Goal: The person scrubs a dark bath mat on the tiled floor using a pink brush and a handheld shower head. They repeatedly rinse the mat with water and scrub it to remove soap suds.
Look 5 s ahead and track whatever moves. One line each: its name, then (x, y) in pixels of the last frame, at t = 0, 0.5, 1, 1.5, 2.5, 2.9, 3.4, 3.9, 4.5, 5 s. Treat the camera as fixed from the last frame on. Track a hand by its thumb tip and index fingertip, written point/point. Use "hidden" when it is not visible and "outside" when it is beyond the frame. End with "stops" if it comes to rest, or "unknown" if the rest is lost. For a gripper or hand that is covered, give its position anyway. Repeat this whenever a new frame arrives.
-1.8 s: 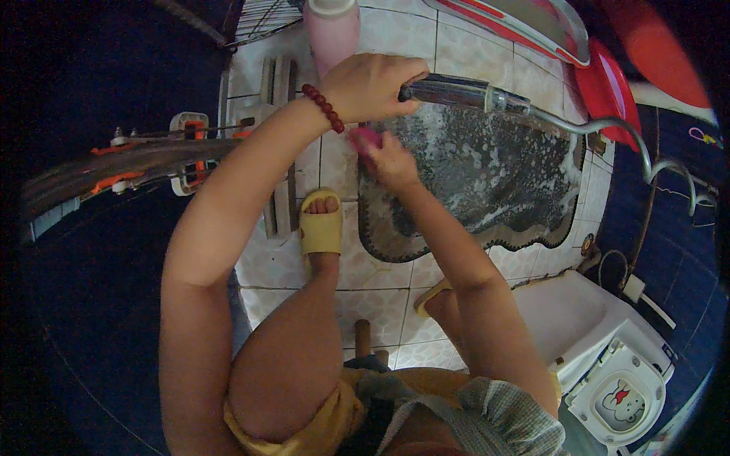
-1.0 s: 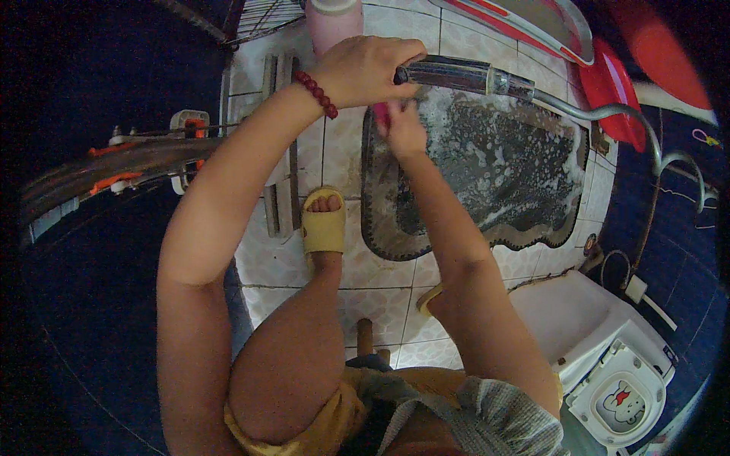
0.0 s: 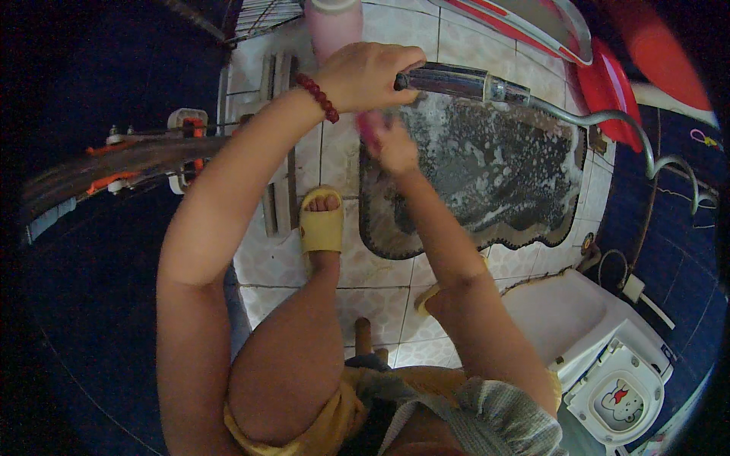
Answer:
pink scrub brush: (370, 129) (355, 159) (366, 157) (402, 146) (376, 130) (423, 201) (414, 190) (412, 182) (413, 169) (412, 166)
chrome handheld shower head with hose: (454, 81) (456, 83) (457, 85) (456, 89) (453, 89) (456, 97) (449, 75) (451, 92) (449, 114) (445, 106)
left hand: (410, 93)/(417, 64) (413, 93)/(421, 67) (412, 95)/(422, 68) (414, 101)/(419, 74) (415, 101)/(420, 75) (412, 107)/(420, 79) (404, 89)/(412, 60) (410, 104)/(410, 80) (414, 129)/(412, 100) (404, 117)/(400, 94)
right hand: (368, 146)/(374, 122) (370, 170)/(360, 147) (367, 170)/(373, 142) (385, 163)/(402, 136) (373, 137)/(388, 127) (440, 194)/(423, 181) (436, 181)/(408, 168) (432, 173)/(404, 163) (438, 156)/(405, 145) (436, 154)/(404, 143)

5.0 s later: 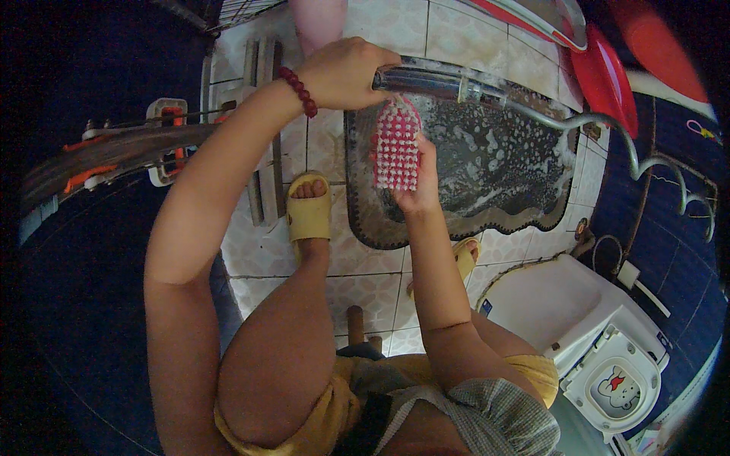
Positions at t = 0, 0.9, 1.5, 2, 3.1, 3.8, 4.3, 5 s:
pink scrub brush: (398, 144) (393, 166) (393, 166) (393, 166) (356, 105) (410, 164) (417, 229) (379, 166)
chrome handheld shower head with hose: (431, 82) (439, 71) (437, 56) (417, 47) (434, 59) (443, 58) (493, 30) (443, 63)
left hand: (389, 94)/(385, 71) (399, 86)/(391, 67) (401, 76)/(394, 49) (381, 64)/(378, 38) (392, 71)/(384, 54) (410, 76)/(401, 53) (453, 48)/(431, 32) (405, 69)/(407, 48)
right hand: (423, 131)/(390, 122) (403, 115)/(423, 103) (478, 92)/(488, 93) (416, 108)/(428, 95) (358, 127)/(368, 104) (398, 159)/(422, 145) (395, 202)/(414, 182) (362, 182)/(377, 154)

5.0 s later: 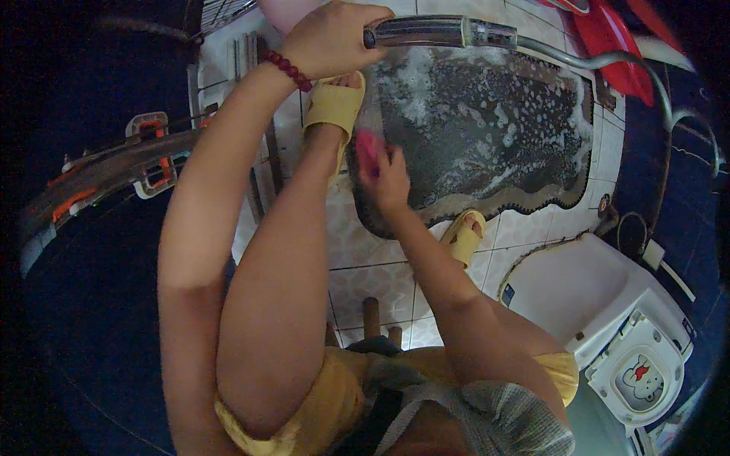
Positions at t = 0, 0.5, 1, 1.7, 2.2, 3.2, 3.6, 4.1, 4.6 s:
pink scrub brush: (368, 154) (363, 200) (368, 199) (388, 141) (419, 139) (380, 161) (391, 171) (467, 130) (403, 133)
chrome handheld shower head with hose: (428, 32) (417, 33) (424, 44) (412, 112) (409, 103) (421, 106) (424, 108) (420, 110) (415, 107)
left hand: (385, 44)/(384, 22) (379, 52)/(379, 30) (385, 64)/(388, 39) (376, 119)/(380, 93) (376, 117)/(380, 89) (384, 117)/(388, 91) stops
right hand: (366, 169)/(378, 139) (364, 202)/(371, 177) (364, 206)/(374, 177) (382, 153)/(398, 128) (408, 159)/(424, 146) (395, 169)/(399, 148) (396, 178)/(409, 162) (454, 130)/(479, 120) (394, 145)/(407, 125)

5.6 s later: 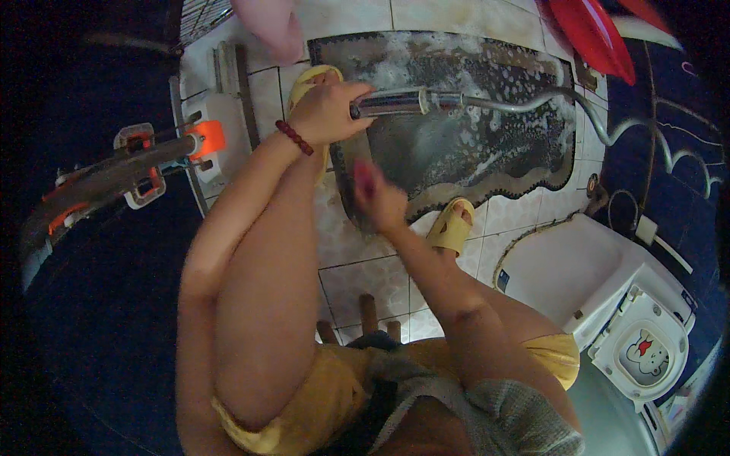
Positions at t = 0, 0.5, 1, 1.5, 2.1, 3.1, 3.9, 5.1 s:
pink scrub brush: (366, 180) (380, 207) (385, 216) (405, 204) (417, 223) stops
chrome handheld shower head with hose: (399, 103) (405, 92) (407, 99) (413, 97) (414, 97) (425, 300) (409, 287) (423, 239)
left hand: (373, 118)/(374, 95) (382, 108)/(378, 82) (387, 110)/(386, 88) (388, 116)/(386, 86) (392, 114)/(390, 89) (368, 140)/(382, 97) (362, 133)/(376, 93) (359, 131)/(374, 93)
right hand: (364, 190)/(373, 166) (377, 214)/(390, 188) (381, 215)/(395, 191) (402, 195)/(421, 179) (412, 192)/(439, 174) (421, 314)/(445, 284) (408, 299)/(427, 267) (419, 268)/(441, 239)

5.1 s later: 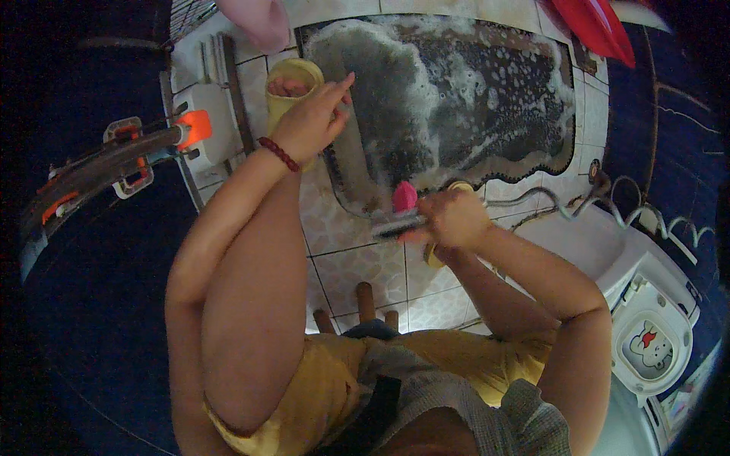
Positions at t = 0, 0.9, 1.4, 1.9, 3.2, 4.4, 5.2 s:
pink scrub brush: (405, 201) (405, 201) (398, 205) (362, 115) (455, 124) (316, 48) (333, 64)
chrome handheld shower head with hose: (413, 222) (438, 124) (420, 11) (419, 34) (400, 51) outside outside
left hand: (343, 116)/(356, 76) (404, 149)/(399, 114) (372, 35)/(365, 4) (376, 57)/(374, 25) (357, 71)/(361, 32) outside (362, 23)/outside
right hand: (409, 252)/(432, 222) (410, 106)/(423, 96) (386, 216)/(405, 180) (359, 148)/(369, 114) (449, 138)/(462, 122) (322, 63)/(326, 37) (343, 81)/(347, 61)

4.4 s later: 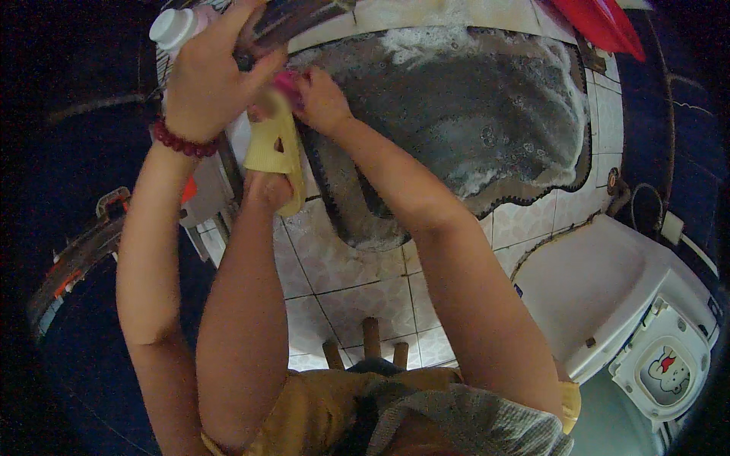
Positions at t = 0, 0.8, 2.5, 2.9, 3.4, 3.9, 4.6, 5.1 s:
pink scrub brush: (290, 88) (311, 102) (446, 201) (395, 175) (337, 250) (570, 171) (573, 143) (463, 47)
chrome handheld shower head with hose: (294, 18) (352, 25) (376, 71) (381, 72) (379, 77) (329, 32) (297, 7) outside
left hand: (267, 49)/(260, 0) (306, 68)/(302, 27) (342, 102)/(335, 66) (343, 102)/(337, 67) (332, 106)/(332, 68) (295, 76)/(290, 35) (287, 36)/(292, 0) outside
right hand: (302, 100)/(302, 73) (328, 116)/(328, 95) (448, 217)/(449, 193) (401, 196)/(406, 167) (351, 261)/(348, 240) (555, 165)/(571, 178) (563, 148)/(584, 142) (448, 73)/(447, 43)

